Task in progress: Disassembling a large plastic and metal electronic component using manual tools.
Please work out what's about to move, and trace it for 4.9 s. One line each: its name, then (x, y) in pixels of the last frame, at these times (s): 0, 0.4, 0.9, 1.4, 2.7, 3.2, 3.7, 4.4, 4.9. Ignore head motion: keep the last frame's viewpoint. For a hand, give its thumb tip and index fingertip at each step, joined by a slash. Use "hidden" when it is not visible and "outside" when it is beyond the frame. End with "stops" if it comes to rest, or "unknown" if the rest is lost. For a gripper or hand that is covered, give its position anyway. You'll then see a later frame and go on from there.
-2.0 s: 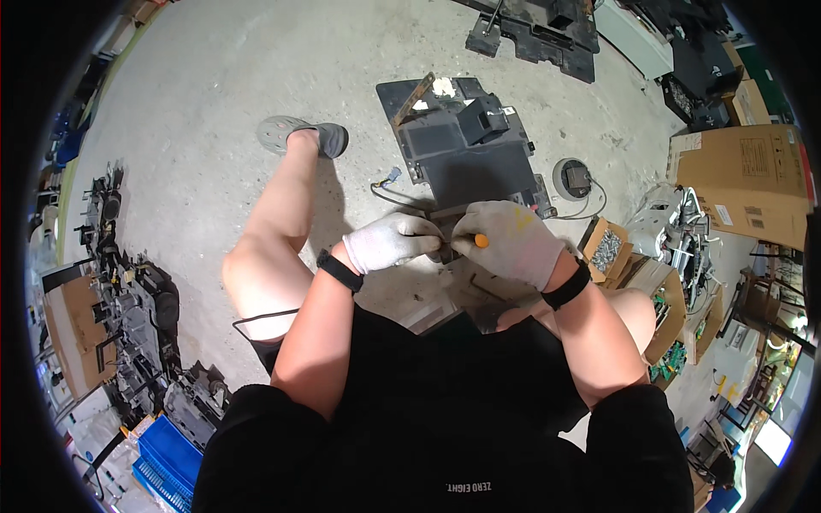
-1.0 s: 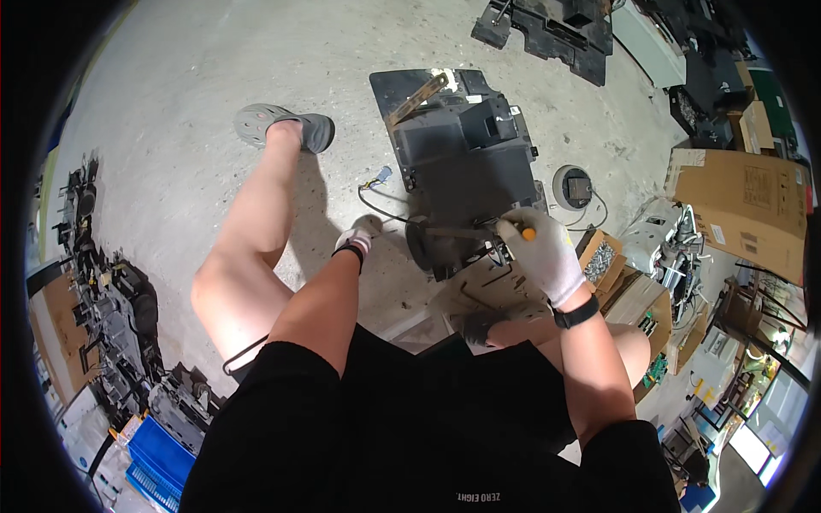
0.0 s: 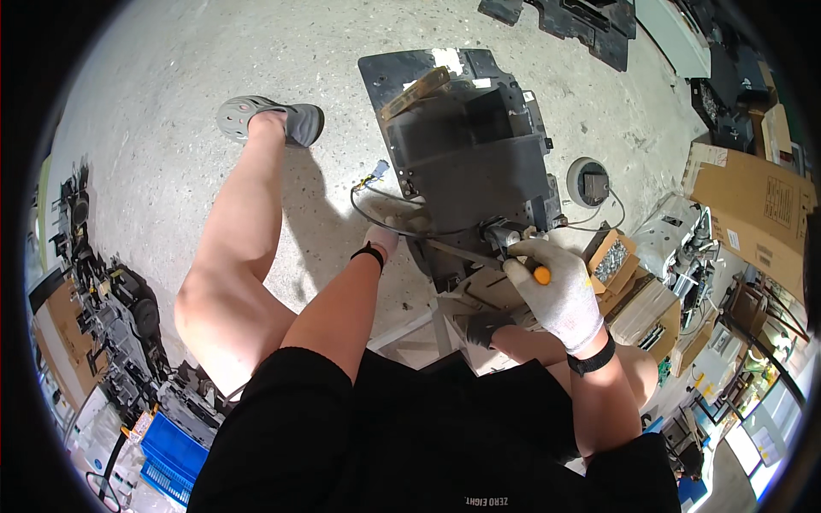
black hex key: hidden hidden hidden hidden (416, 269) (419, 270) (419, 266) (417, 232) (412, 229)
left hand: (400, 222)/(395, 226) (400, 221)/(397, 225) (405, 227)/(409, 236) (394, 230)/(399, 225) (420, 228)/(420, 231) (423, 231)/(426, 233) (424, 231)/(429, 233) (425, 231)/(430, 226) (421, 232)/(420, 227)

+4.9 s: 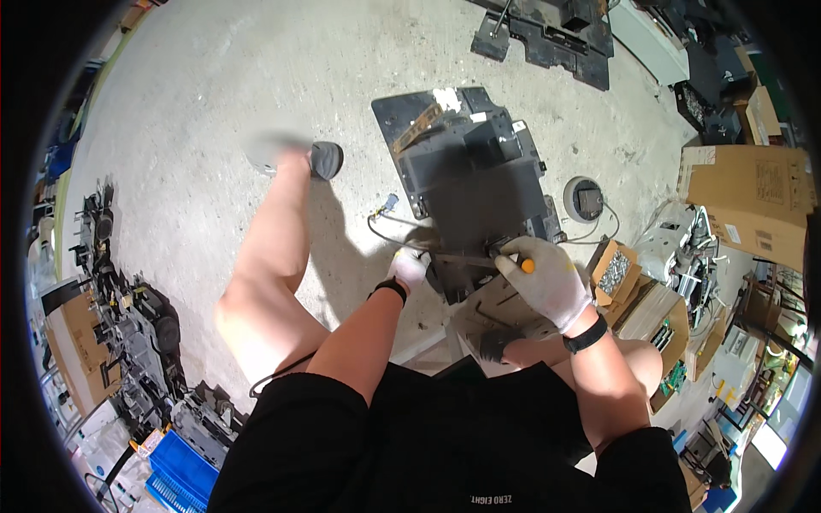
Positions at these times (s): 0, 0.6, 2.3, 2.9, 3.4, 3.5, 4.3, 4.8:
black hex key: (422, 254) (426, 256) (423, 287) (421, 285) (424, 256) (429, 256) hidden hidden

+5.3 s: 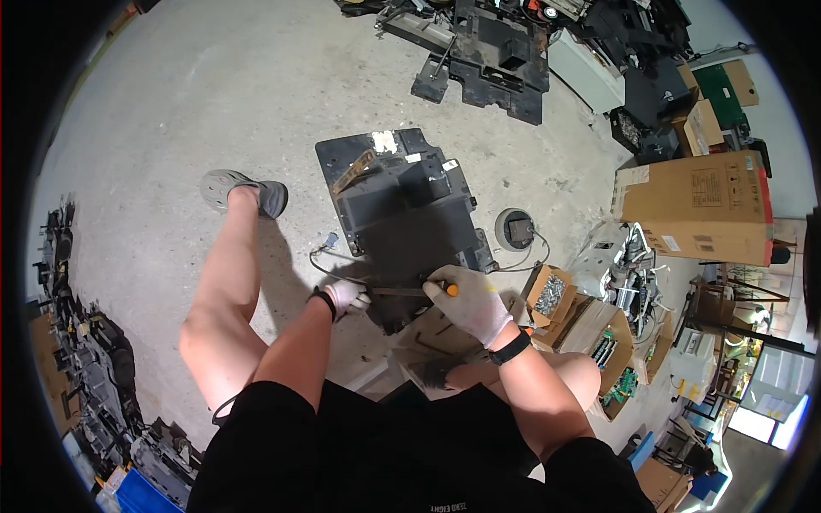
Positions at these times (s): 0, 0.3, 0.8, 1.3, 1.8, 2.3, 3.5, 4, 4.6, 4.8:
orange and red screwdriver: (452, 290) (449, 292) (465, 332) (507, 238) (514, 259) (520, 279) hidden hidden hidden hidden
left hand: (356, 286)/(358, 289) (359, 286)/(360, 286) (362, 284)/(368, 286) (376, 286)/(373, 289) stops
right hand: (423, 286)/(427, 283) (427, 286)/(435, 284) (430, 293)/(437, 306) (427, 280)/(441, 277) (415, 281)/(433, 284) (446, 305)/(446, 295) (435, 280)/(437, 274) (438, 277)/(437, 274) stops

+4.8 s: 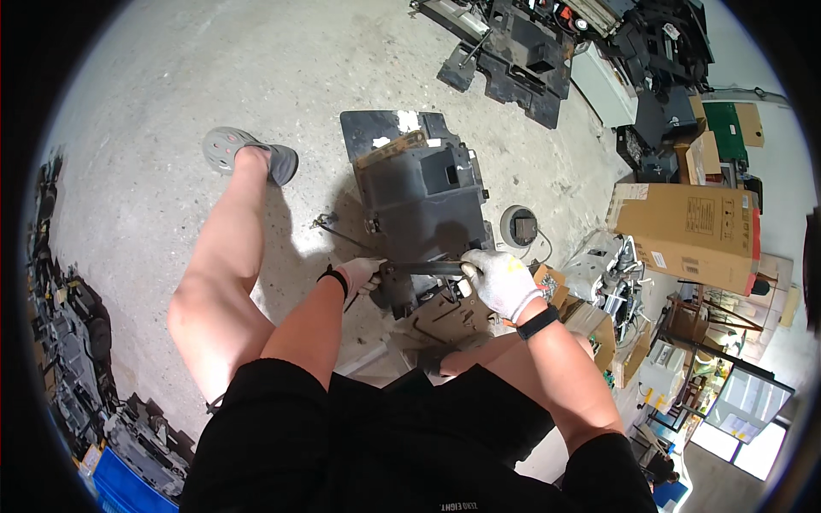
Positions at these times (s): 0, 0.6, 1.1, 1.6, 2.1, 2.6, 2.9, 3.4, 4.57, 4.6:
flat dark metal bar: (428, 268) (430, 269) (429, 270) (429, 269) (425, 269) (425, 271) (493, 226) (601, 343) hidden hidden
black hex key: (351, 301) (353, 302) (354, 302) (356, 304) (351, 300) (352, 298) (352, 298) (350, 299) (477, 276) (497, 279)
left hand: (384, 265)/(387, 270) (386, 263)/(384, 270) (385, 261)/(384, 269) (383, 262)/(379, 271) (380, 260)/(382, 270) (382, 262)/(384, 270) (386, 260)/(386, 271) (380, 259)/(381, 270) (470, 296)/(477, 291) (488, 299)/(494, 293)
right hand: (471, 267)/(468, 264) (471, 268)/(469, 266) (469, 271)/(468, 268) (465, 269)/(464, 267) (463, 271)/(461, 265) (464, 274)/(462, 267) (539, 243)/(544, 248) (598, 349)/(603, 350) (572, 313)/(584, 297) (557, 318)/(569, 298)

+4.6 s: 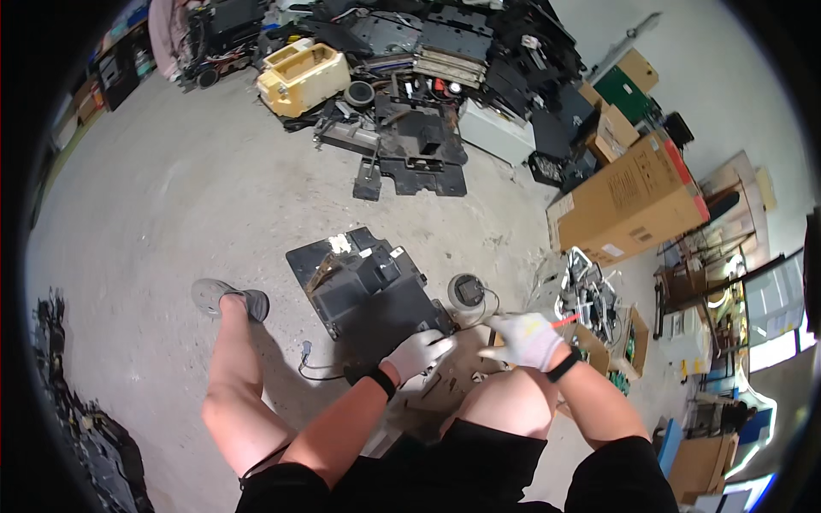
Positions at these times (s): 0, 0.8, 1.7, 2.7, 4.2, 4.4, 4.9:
orange and red screwdriver: (562, 322) hidden (570, 419) stops
left hand: (441, 357)/(445, 350) (389, 354)/(394, 351) (297, 322)/(307, 331) (254, 305)/(266, 306) (313, 239)/(303, 239) (311, 242)/(306, 244) (317, 246)/(313, 254)
right hand: (491, 346)/(498, 325) (562, 334)/(566, 340) (474, 453)/(474, 455) (440, 463)/(441, 461) (460, 478)/(459, 481) stops

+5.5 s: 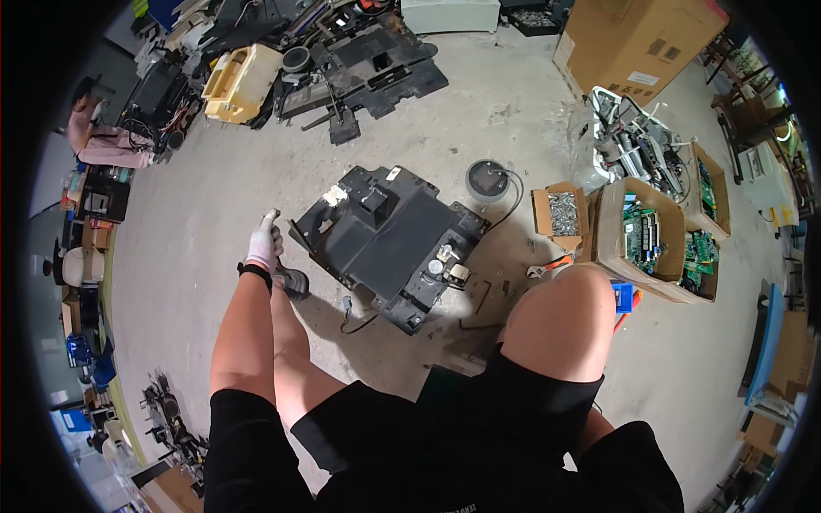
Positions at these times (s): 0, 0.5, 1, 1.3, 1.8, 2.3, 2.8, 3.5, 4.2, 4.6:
large black plastic and metal chassis: (390, 242) (390, 242) (390, 242) (390, 242) (373, 233) (353, 248) (387, 275) (399, 293) (413, 271) (461, 244)
left hand: (272, 211)/(277, 217) (264, 248)/(272, 253) (279, 243)/(284, 247) (294, 239)/(299, 240) (296, 227)/(302, 233) (279, 232)/(285, 236) (313, 234)/(310, 241) (331, 254)/(314, 269) (340, 260)/(326, 276) (407, 204)/(385, 211)
right hand: (550, 390)/(552, 392) (552, 376)/(555, 378) (590, 339)/(593, 341) (680, 282)/(676, 288) (676, 409)/(673, 414) (656, 337)/(652, 337) (661, 328)/(655, 326) (455, 396)/(474, 363) (507, 377)/(512, 370) (566, 333)/(579, 323)

